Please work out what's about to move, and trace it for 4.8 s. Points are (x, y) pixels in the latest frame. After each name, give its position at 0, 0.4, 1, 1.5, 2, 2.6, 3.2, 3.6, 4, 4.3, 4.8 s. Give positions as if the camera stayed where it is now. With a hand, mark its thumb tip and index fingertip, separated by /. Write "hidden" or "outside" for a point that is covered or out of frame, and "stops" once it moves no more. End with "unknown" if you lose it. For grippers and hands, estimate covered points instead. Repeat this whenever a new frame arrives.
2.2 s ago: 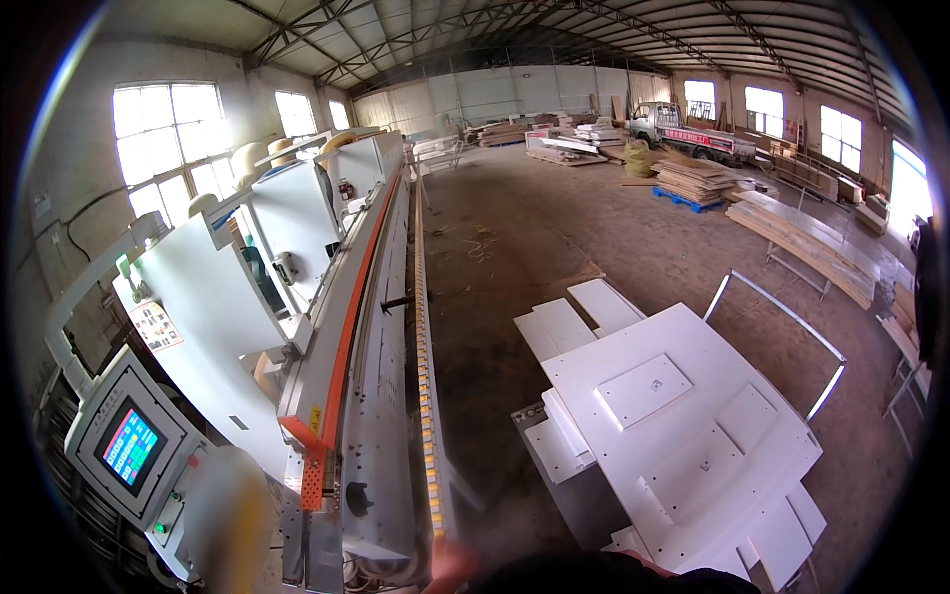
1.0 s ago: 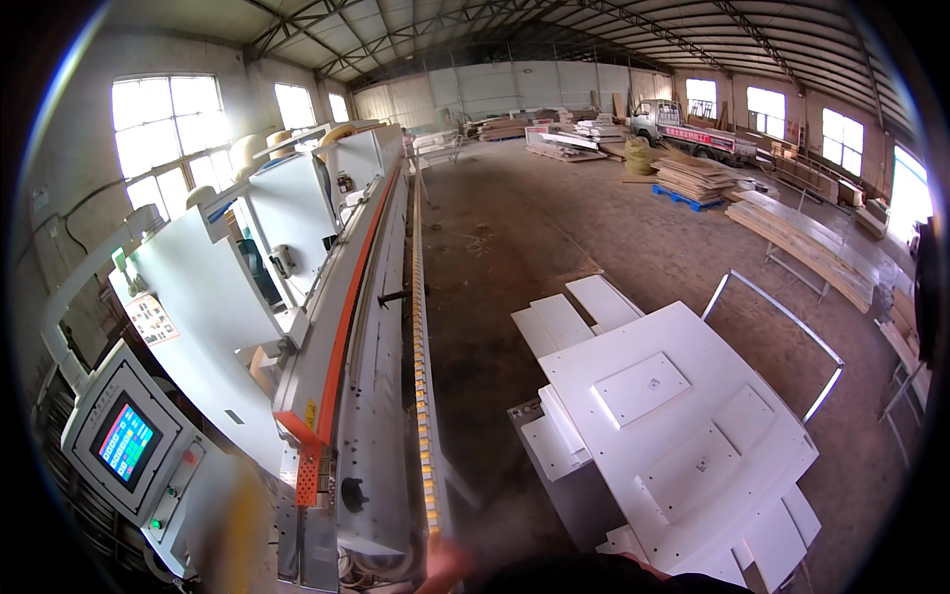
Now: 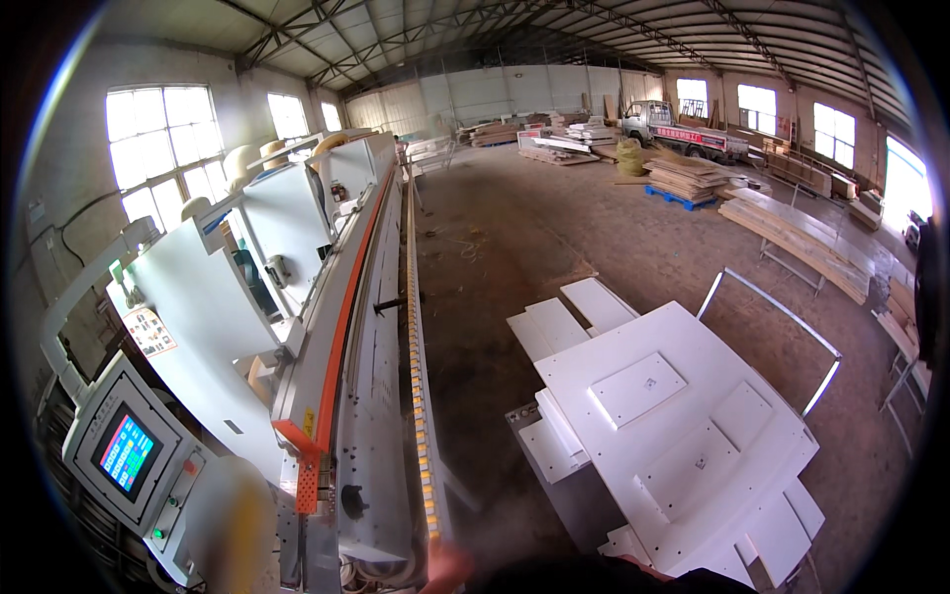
left hand: (466, 558)/(459, 559) (471, 559)/(465, 559) (476, 558)/(471, 559) (477, 559)/(471, 560) (473, 560)/(467, 559) (473, 559)/(468, 559) (475, 559)/(470, 559) (457, 563)/(451, 564) (465, 563)/(456, 563) (470, 561)/(462, 561) (507, 583)/(501, 580)

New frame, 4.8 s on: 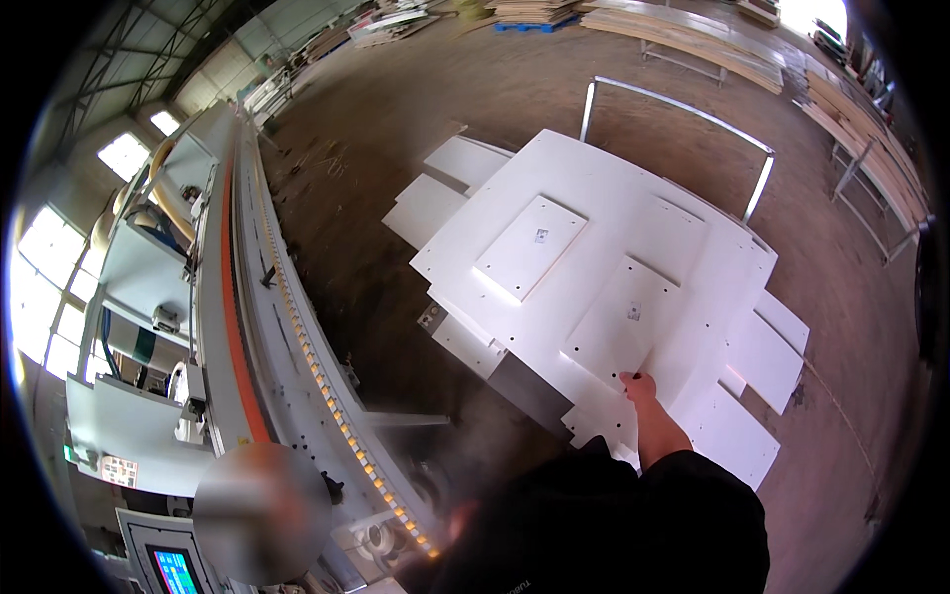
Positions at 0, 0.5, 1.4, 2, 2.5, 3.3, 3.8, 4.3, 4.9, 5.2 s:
small white drilled panel: (623, 321) (611, 362) (526, 398) (447, 471) (420, 477) (333, 534) (337, 514) (303, 554) (296, 538) (288, 497)
left hand: (481, 511)/(476, 509) (499, 513)/(501, 512) (357, 527)/(358, 526) (204, 577)/(194, 579) (196, 573)/(187, 573) (238, 592)/(224, 591) (209, 582)/(199, 581) (371, 567)/(348, 558) (368, 540)/(345, 531) (346, 511)/(325, 501)
right hand: (621, 375)/(627, 379) (624, 388)/(622, 391) (574, 386)/(567, 387) (477, 430)/(476, 420) (456, 454)/(458, 439) (372, 507)/(370, 492) (381, 494)/(379, 480) (361, 520)/(367, 515) (393, 512)/(395, 506) (477, 478)/(480, 470)

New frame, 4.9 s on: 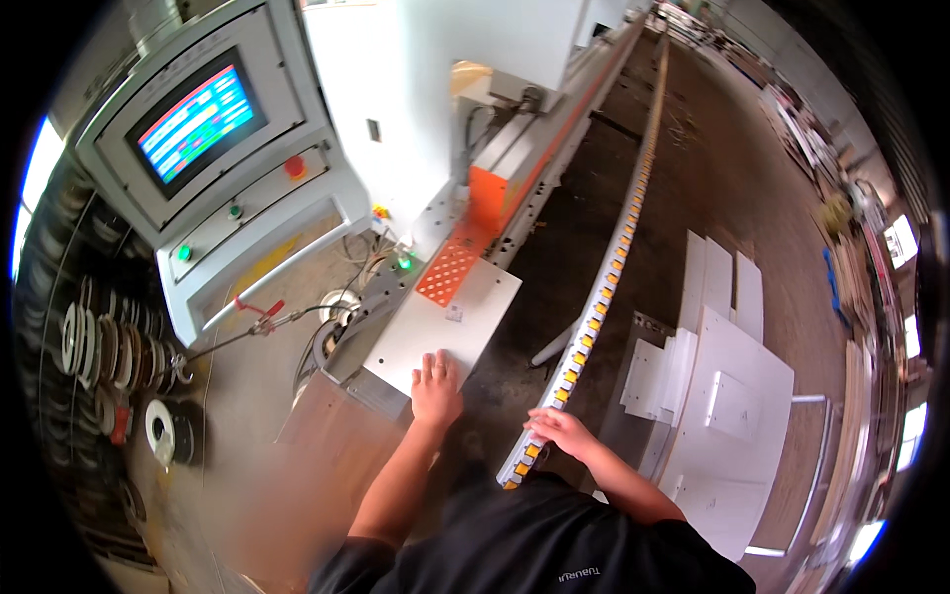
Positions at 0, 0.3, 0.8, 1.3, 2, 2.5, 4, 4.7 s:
small white drilled panel: (445, 327) (492, 289) (583, 258) (583, 258) (583, 258) (583, 258) (583, 258) hidden
long white drilled panel: (785, 493) (785, 493) (785, 493) (770, 492) (771, 495) (762, 486) (468, 427) (476, 373)
left hand: (455, 392)/(452, 361) (475, 348)/(474, 315) (535, 409)/(546, 388) (532, 442)/(543, 423) (589, 464)/(588, 450) (590, 433)/(585, 435) (446, 432)/(432, 409) (447, 395)/(437, 372)
right hand: (536, 425)/(531, 415) (597, 479)/(596, 473) (626, 508)/(621, 508) (656, 514)/(647, 532) (631, 503)/(621, 494) (636, 514)/(626, 505) (534, 408)/(522, 404) (599, 513)/(593, 515)

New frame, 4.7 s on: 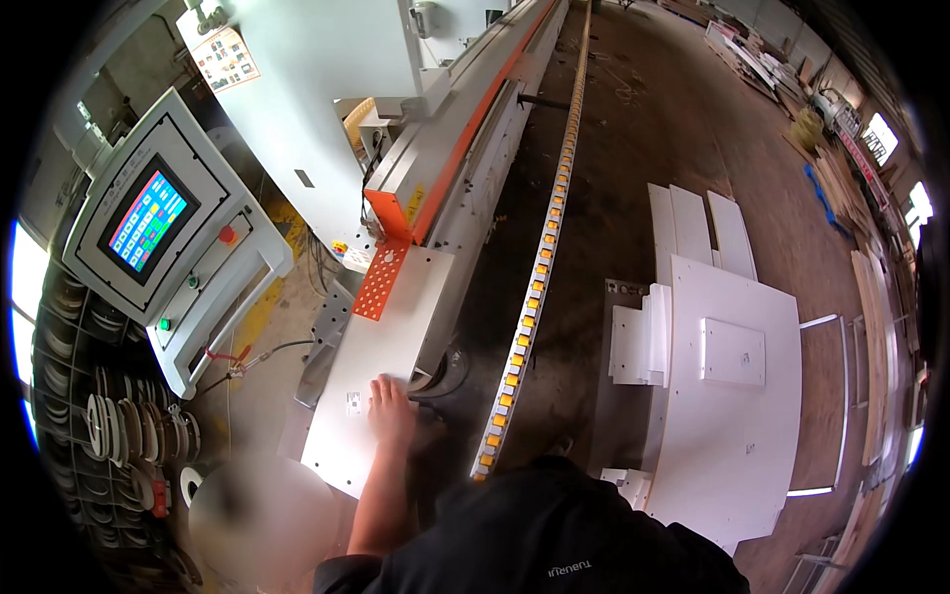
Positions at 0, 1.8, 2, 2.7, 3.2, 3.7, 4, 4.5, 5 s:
long white drilled panel: (377, 371) (564, 188) (564, 188) (564, 188) (564, 188) (564, 188) hidden hidden hidden
small white drilled panel: (733, 353) (720, 366) (693, 387) (656, 386) (518, 397) (371, 403) (370, 387) (369, 380) (391, 329)
left hand: (407, 400)/(393, 380) (509, 395)/(494, 365) (508, 395)/(494, 365) (549, 416)/(534, 389) (473, 454)/(483, 442) (378, 454)/(379, 446) (378, 451)/(358, 449) (401, 431)/(381, 406) (417, 381)/(402, 354)
right hand: (604, 491)/(600, 494) (678, 391)/(669, 407) (639, 416)/(624, 429) (636, 415)/(632, 407) (554, 436)/(547, 429) (556, 433)/(552, 428) (564, 440)/(564, 435) (593, 460)/(595, 459) (591, 455)/(593, 452)

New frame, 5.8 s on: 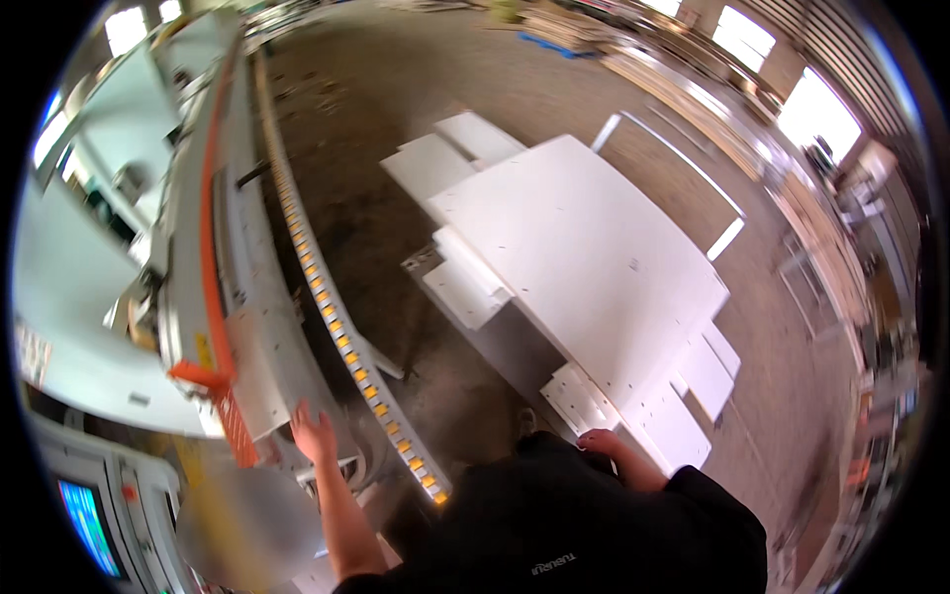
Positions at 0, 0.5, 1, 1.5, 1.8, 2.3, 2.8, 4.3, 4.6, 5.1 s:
large white square panel: (583, 257) (583, 257) (594, 267) (585, 282) (588, 286) (583, 321) (571, 416) (523, 496) (493, 528) (468, 525)
left hand: (321, 414)/(305, 399) (488, 465)/(484, 456) (519, 481)/(514, 477) (536, 425)/(537, 432) (543, 424)/(540, 428) (540, 466)/(543, 477) (501, 573)/(510, 576) outside outside (444, 582)/(413, 580)
right hand: (577, 445)/(577, 443) (617, 414)/(618, 420) (622, 392)/(615, 399) (583, 444)/(577, 449) (640, 406)/(632, 413) (662, 411)/(658, 422) (651, 485)/(654, 496) (687, 449)/(679, 461) (667, 472)/(664, 487) (654, 492)/(647, 496)

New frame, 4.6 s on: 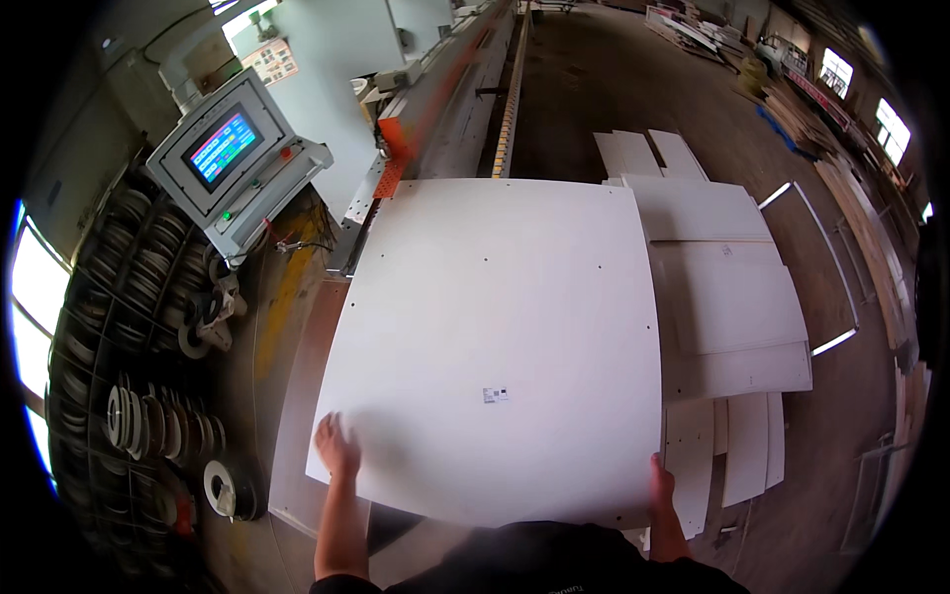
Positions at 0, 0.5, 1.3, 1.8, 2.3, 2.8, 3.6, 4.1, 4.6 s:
large white square panel: (490, 339) (473, 333) (478, 287) (484, 255) (484, 230) (498, 200) (545, 151) stops
medium white rectangular panel: (720, 306) (720, 306) (720, 306) (720, 306) (720, 306) (720, 306) (720, 306) (727, 306) (726, 341)
left hand: (352, 430)/(337, 416) (414, 358)/(397, 338) (419, 318)/(403, 300) (430, 267)/(414, 254) (443, 229)/(427, 218) (469, 241)/(466, 224) (489, 386)/(490, 386) (470, 402)/(473, 406) (500, 385)/(508, 389)
right hand: (657, 456)/(643, 477) (633, 461)/(624, 465) (636, 417)/(631, 422) (633, 357)/(628, 364) (630, 296)/(625, 312) (639, 328)/(641, 337) (662, 367)/(669, 369) (672, 373)/(692, 361) (706, 412)/(718, 430)

